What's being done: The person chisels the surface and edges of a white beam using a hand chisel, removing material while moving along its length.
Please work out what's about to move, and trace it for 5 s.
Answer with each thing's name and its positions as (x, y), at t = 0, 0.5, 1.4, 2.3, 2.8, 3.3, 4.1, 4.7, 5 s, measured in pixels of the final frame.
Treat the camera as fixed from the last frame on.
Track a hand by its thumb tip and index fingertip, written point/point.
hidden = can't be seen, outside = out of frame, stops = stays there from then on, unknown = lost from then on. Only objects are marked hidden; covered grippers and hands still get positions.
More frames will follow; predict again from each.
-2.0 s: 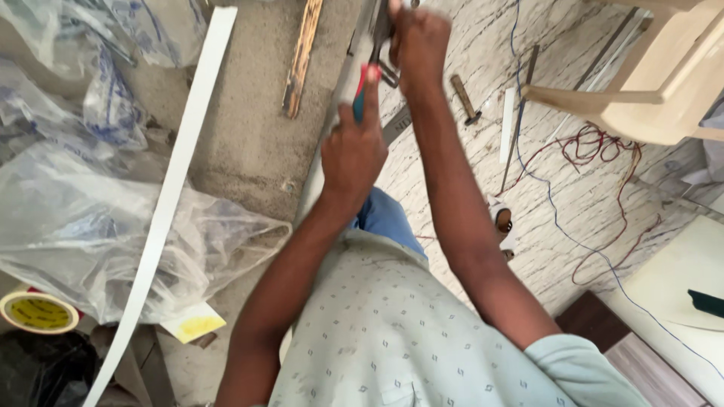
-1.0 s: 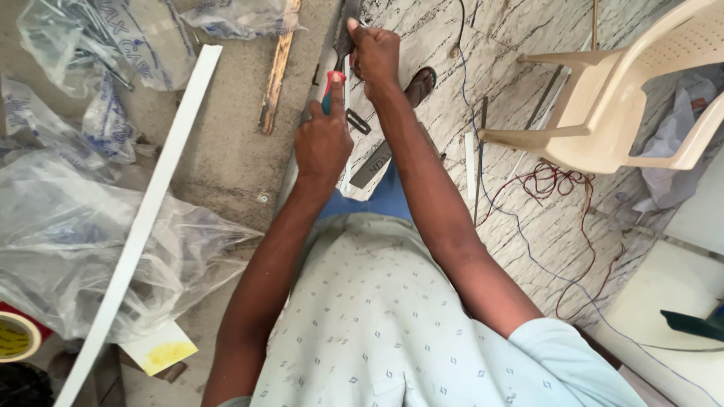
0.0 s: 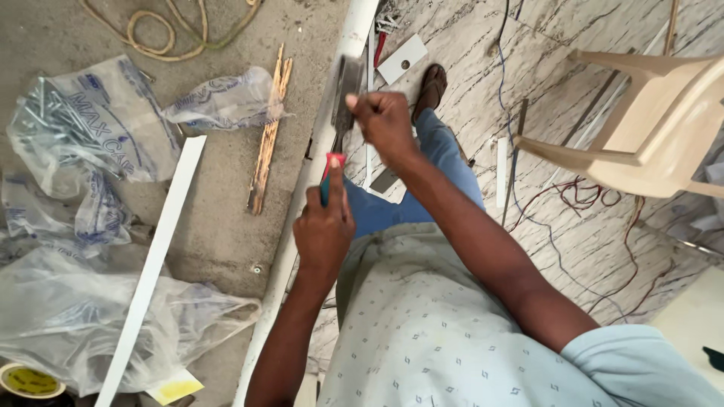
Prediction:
chisel with pink and teal handle: (337, 148) (339, 132) (347, 119) (356, 97) (361, 87) (358, 96) (367, 78) (380, 31) (385, 24)
left hand: (342, 189)/(335, 155) (341, 193)/(336, 160) (351, 169)/(346, 132) (363, 140)/(357, 100) (363, 139)/(358, 100) (360, 148)/(354, 110) (374, 125)/(368, 78) (383, 101)/(378, 54) (388, 87)/(383, 35)
right hand: (352, 89)/(369, 119) (354, 93)/(373, 124) (361, 67)/(377, 99) (371, 33)/(386, 65) (376, 31)/(393, 64) (371, 41)/(386, 76) (382, 8)/(396, 46) outside/(406, 14) outside

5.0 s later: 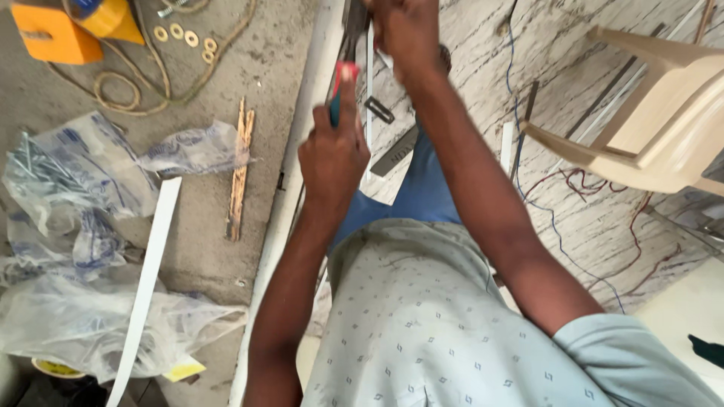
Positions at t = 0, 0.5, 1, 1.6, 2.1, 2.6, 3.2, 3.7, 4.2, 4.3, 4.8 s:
chisel with pink and teal handle: (348, 59) (352, 46) (359, 16) (365, 8) outside outside outside outside outside outside outside
left hand: (353, 121)/(342, 78) (360, 103)/(350, 57) (367, 80)/(357, 28) (376, 52)/outside (388, 29)/outside (383, 37)/outside (396, 7)/outside outside outside outside (527, 22)/outside
right hand: outside/(379, 23) outside/(390, 11) outside outside outside outside outside outside outside outside outside

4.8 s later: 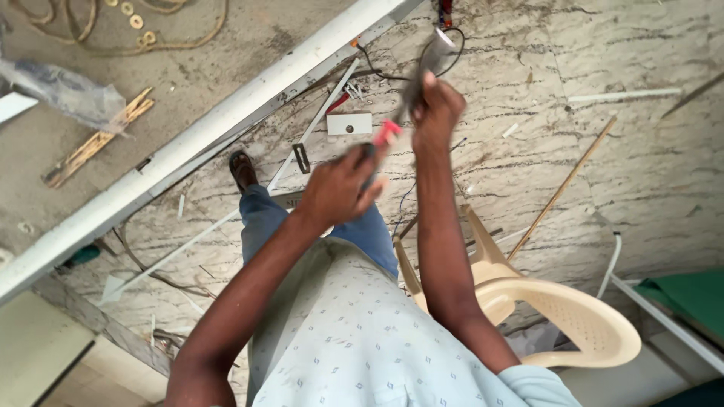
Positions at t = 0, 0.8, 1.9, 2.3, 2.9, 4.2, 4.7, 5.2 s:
chisel with pink and teal handle: (396, 120) (470, 214) (502, 226) (500, 239) (480, 244) (357, 80) (342, 68) (339, 67)
left hand: (377, 179)/(380, 137) (366, 96)/(375, 40) (284, 152)/(286, 105) (269, 123)/(275, 86) (312, 106)/(339, 61) (337, 119)/(345, 73) (325, 106)/(333, 70) (322, 105)/(328, 69)
right hand: (431, 78)/(425, 97) (509, 185)/(498, 199) (547, 202)/(531, 211) (546, 221)/(530, 227) (533, 224)/(517, 233) (397, 50)/(389, 79) (376, 30)/(367, 63) (368, 33)/(373, 72)

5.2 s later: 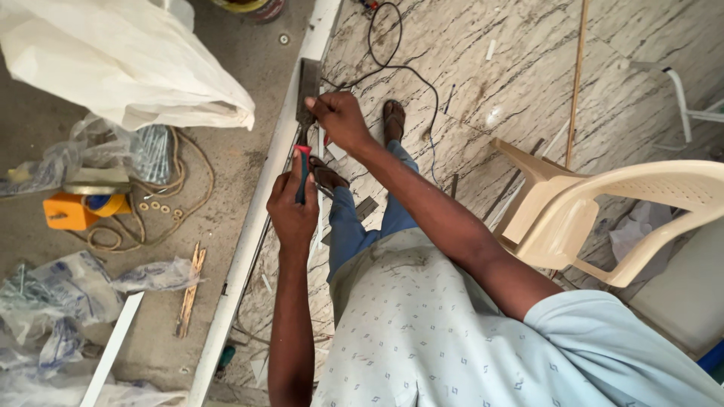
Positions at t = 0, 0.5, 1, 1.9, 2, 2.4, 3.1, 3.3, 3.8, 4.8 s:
chisel with pink and teal handle: (303, 141) (319, 112) (318, 107) (338, 56) (336, 60) (338, 62) (444, 90) (513, 100) (577, 104) (581, 60)
left hand: (309, 178)/(295, 153) (318, 155)/(308, 125) (323, 140)/(313, 106) (339, 109)/(328, 71) (340, 107)/(329, 69) (343, 99)/(332, 59) (384, 52)/(373, 9) (375, 1)/outside (385, 8)/outside (384, 13)/outside
right hand: (307, 100)/(330, 123) (323, 74)/(342, 101) (329, 59)/(347, 87) (344, 20)/(356, 52) (348, 18)/(360, 50) (349, 10)/(365, 43) (457, 40)/(450, 63) (529, 54)/(517, 73) (600, 59)/(582, 78) (593, 2)/(574, 34)

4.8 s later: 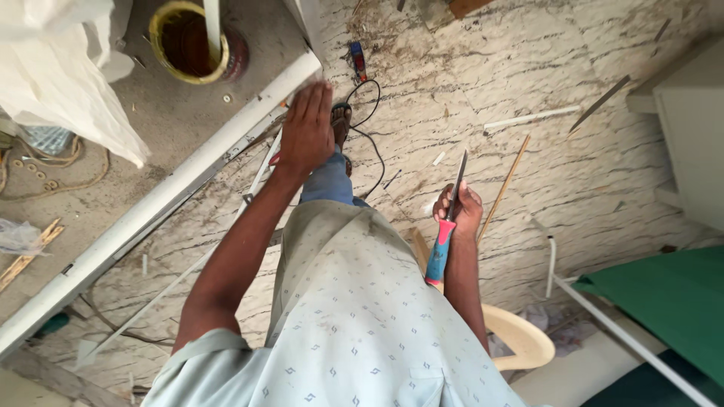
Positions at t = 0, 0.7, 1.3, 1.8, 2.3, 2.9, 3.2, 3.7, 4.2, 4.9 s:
chisel with pink and teal handle: (449, 218) (455, 169) (376, 136) (372, 128) (368, 124) (371, 128) (367, 126) (370, 126) (361, 125) (354, 119)
left hand: (322, 115)/(324, 78) (363, 132)/(357, 108) (391, 145)/(396, 146) (377, 137)/(385, 133) (377, 136)/(379, 131) (376, 136)/(382, 132) (374, 138)/(377, 131) (371, 133)/(373, 126) (363, 138)/(359, 127) (364, 136)/(368, 127)
right hand: (469, 185)/(452, 198) (460, 126)/(446, 144) (359, 109)/(355, 116) (356, 103)/(354, 110) (354, 99)/(350, 107) (354, 99)/(356, 110) (353, 100)/(355, 110) (348, 95)/(351, 106) (348, 97)/(349, 108) (342, 95)/(336, 101)

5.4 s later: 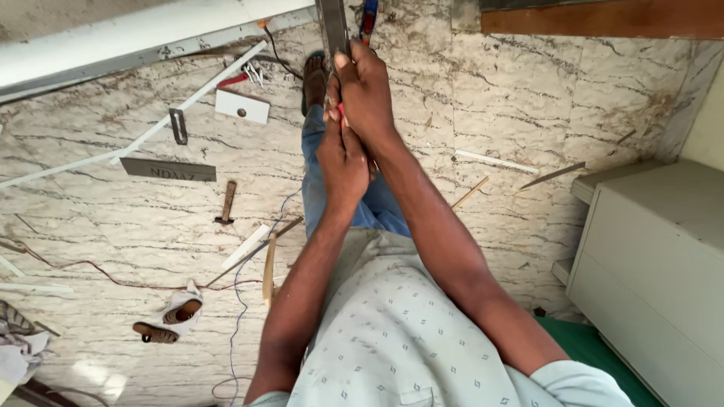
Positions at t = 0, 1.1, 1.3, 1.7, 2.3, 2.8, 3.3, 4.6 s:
chisel with pink and teal handle: (343, 99) (442, 157) (446, 177) (447, 192) (412, 185) (405, 191) (402, 190) (344, 90)
left hand: (346, 129)/(352, 112) (336, 47)/(328, 7) (345, 15)/outside (343, 9)/(341, 16) (344, 3)/outside (317, 8)/(328, 6) (334, 38)/(336, 15) (337, 55)/(358, 77)
right hand: (341, 66)/(337, 77) (452, 128)/(442, 135) (455, 149)/(446, 156) (455, 169)/(447, 173) (421, 165)/(411, 167) (415, 171)/(405, 172) (411, 169)/(400, 170) (340, 84)/(329, 75)

